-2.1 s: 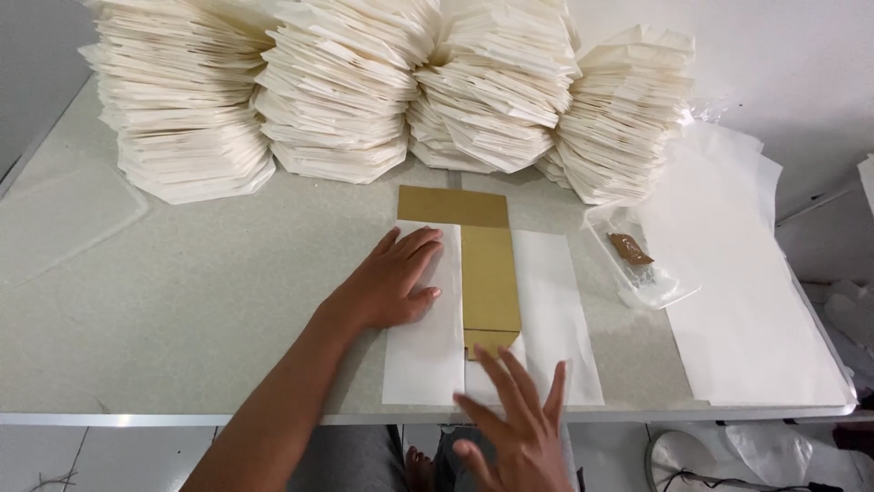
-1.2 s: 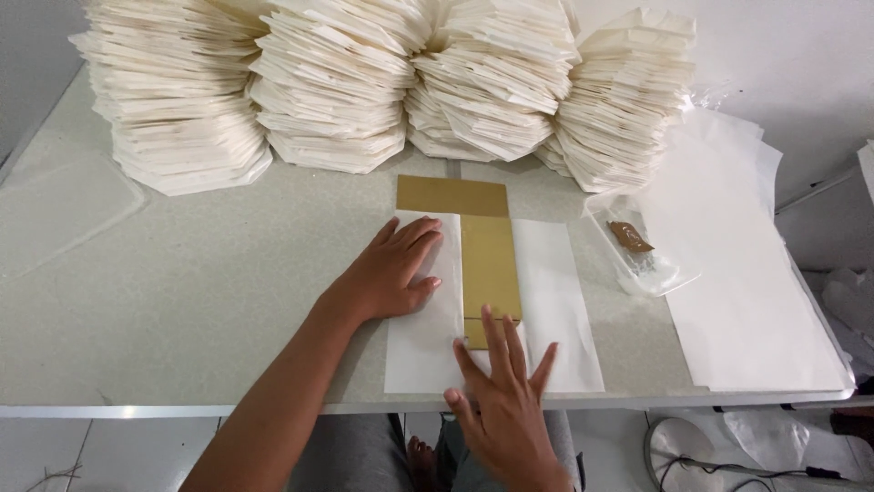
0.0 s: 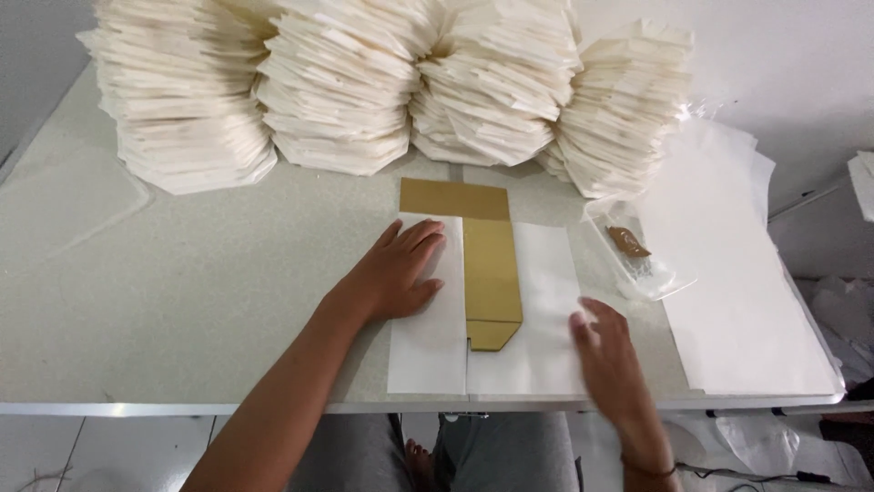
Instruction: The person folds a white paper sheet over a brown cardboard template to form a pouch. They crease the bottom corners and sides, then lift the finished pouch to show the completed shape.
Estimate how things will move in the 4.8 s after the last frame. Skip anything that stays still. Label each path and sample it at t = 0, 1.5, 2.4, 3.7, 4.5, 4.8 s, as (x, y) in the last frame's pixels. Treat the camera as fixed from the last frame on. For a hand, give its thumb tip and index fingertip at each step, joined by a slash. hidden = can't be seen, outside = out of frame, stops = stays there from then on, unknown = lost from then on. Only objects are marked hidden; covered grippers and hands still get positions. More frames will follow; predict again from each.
white paper sheet: (485, 307) (457, 307) stops
left hand: (439, 284)/(440, 238) (442, 289)/(444, 242) (442, 288)/(456, 253) (442, 293)/(453, 259) (440, 293)/(448, 253) (440, 292)/(448, 254)
right hand: (579, 315)/(579, 301) (473, 268)/(484, 221) (464, 284)/(468, 224) (470, 259)/(509, 194) (512, 250)/(523, 195) (507, 254)/(525, 195)

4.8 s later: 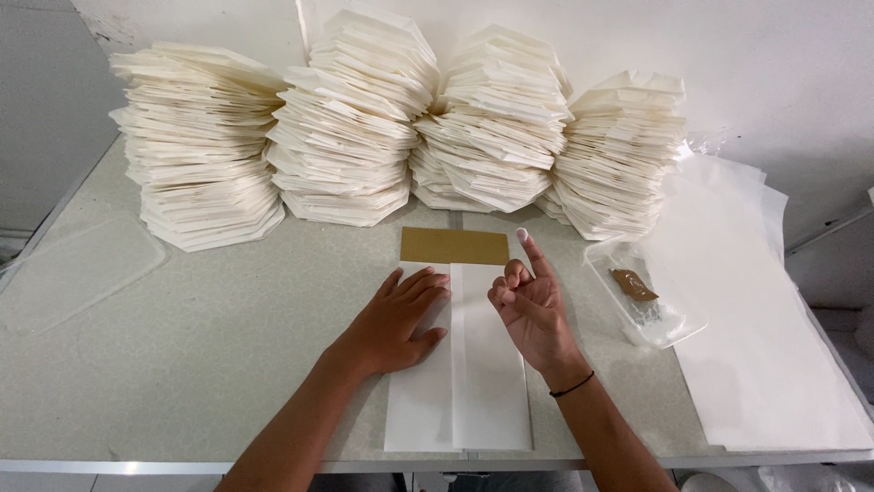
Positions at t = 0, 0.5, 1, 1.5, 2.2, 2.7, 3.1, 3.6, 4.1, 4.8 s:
right hand: (508, 294)/(524, 235) (510, 294)/(522, 236) (521, 276)/(541, 228) (512, 283)/(538, 229) (528, 269)/(545, 225) (520, 273)/(547, 228) (507, 275)/(551, 231) (526, 265)/(582, 231) (553, 253)/(578, 235) (541, 258)/(572, 234)

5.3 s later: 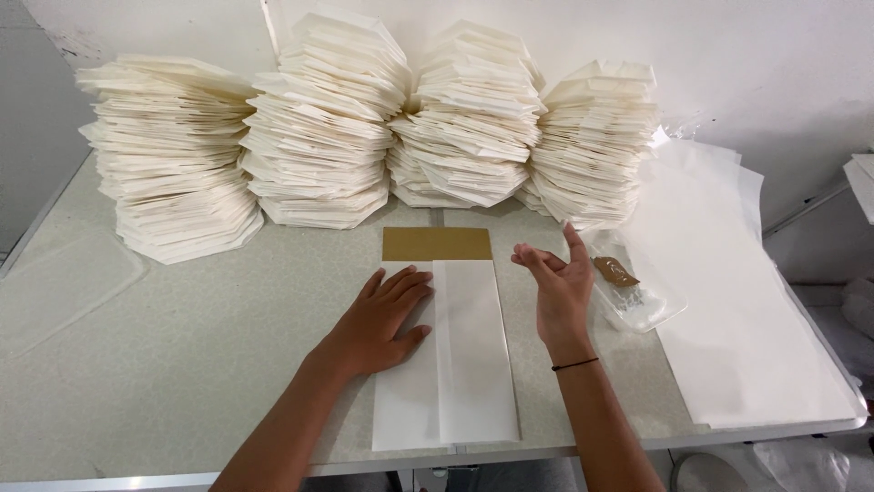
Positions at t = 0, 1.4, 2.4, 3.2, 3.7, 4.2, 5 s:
right hand: (528, 251)/(567, 227) (531, 254)/(582, 221) (530, 254)/(595, 226) (449, 382)/(440, 325) (467, 431)/(445, 412) (452, 449)/(456, 429) (464, 456)/(464, 457)

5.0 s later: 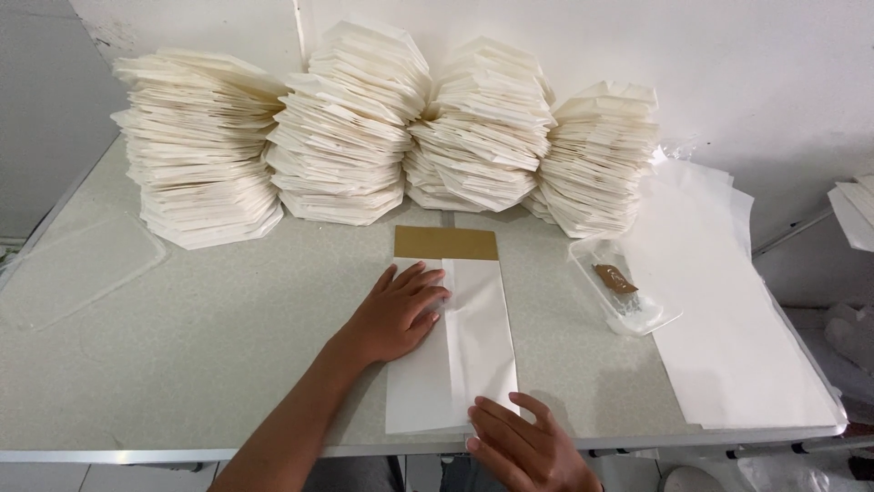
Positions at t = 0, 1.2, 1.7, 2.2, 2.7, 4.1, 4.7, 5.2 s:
left hand: (434, 315)/(446, 297) (435, 315)/(446, 293) (434, 315)/(446, 294) (435, 315)/(447, 295) (438, 321)/(450, 300) (447, 311)/(453, 305) (475, 434)/(458, 362) (443, 403)/(453, 364)
right hand: (473, 445)/(476, 444) (457, 391)/(450, 339) (458, 488)/(461, 428) (493, 386)/(505, 332) (495, 390)/(506, 338) (518, 426)/(504, 343) (500, 415)/(495, 339) (493, 399)/(491, 337)

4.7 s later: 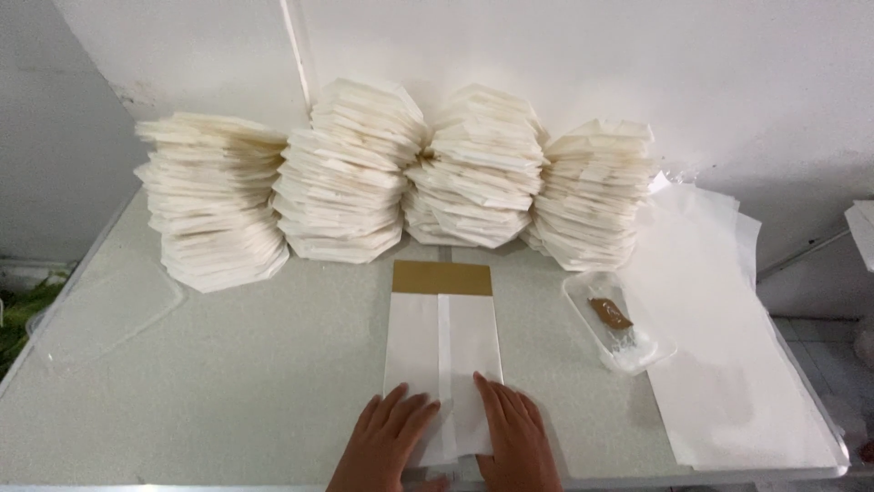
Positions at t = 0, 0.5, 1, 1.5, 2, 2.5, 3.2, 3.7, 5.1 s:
brown cardboard template: (441, 277) (441, 277) (441, 277) (441, 277) (431, 280) (431, 284) (430, 284) (430, 285) (423, 292)
left hand: (452, 483)/(438, 404) (424, 445)/(434, 405) (419, 452)/(432, 404) (425, 416)/(428, 404) (450, 385)/(435, 390) (416, 390)/(422, 366) (449, 373)/(435, 364) (439, 356)/(438, 357) (452, 367)/(434, 355)
right hand: (484, 457)/(479, 377) (474, 444)/(472, 379) (485, 454)/(471, 388) (468, 412)/(475, 363) (449, 430)/(459, 394) (456, 410)/(435, 362) (460, 370)/(470, 327) (458, 371)/(465, 333) (456, 356)/(472, 329)

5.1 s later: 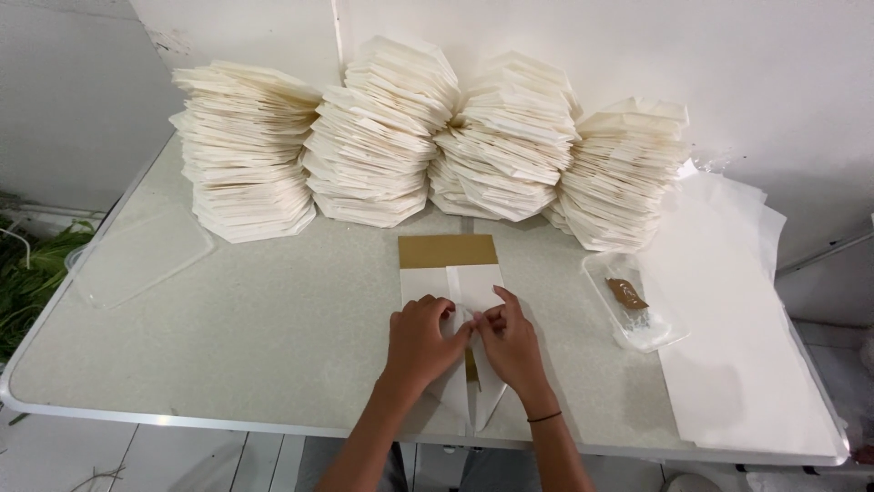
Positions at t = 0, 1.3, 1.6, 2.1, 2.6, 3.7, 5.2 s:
white paper sheet: (460, 346) (460, 343) (456, 335) stops
left hand: (473, 323)/(455, 313) (453, 313)/(450, 305) (438, 343)/(447, 313) (450, 334)/(445, 299) stops
right hand: (477, 314)/(493, 291) (468, 333)/(462, 294) (464, 341)/(460, 297) (460, 341)/(471, 294) (455, 339)/(466, 291) (463, 330)/(460, 286) (435, 346)/(450, 293)

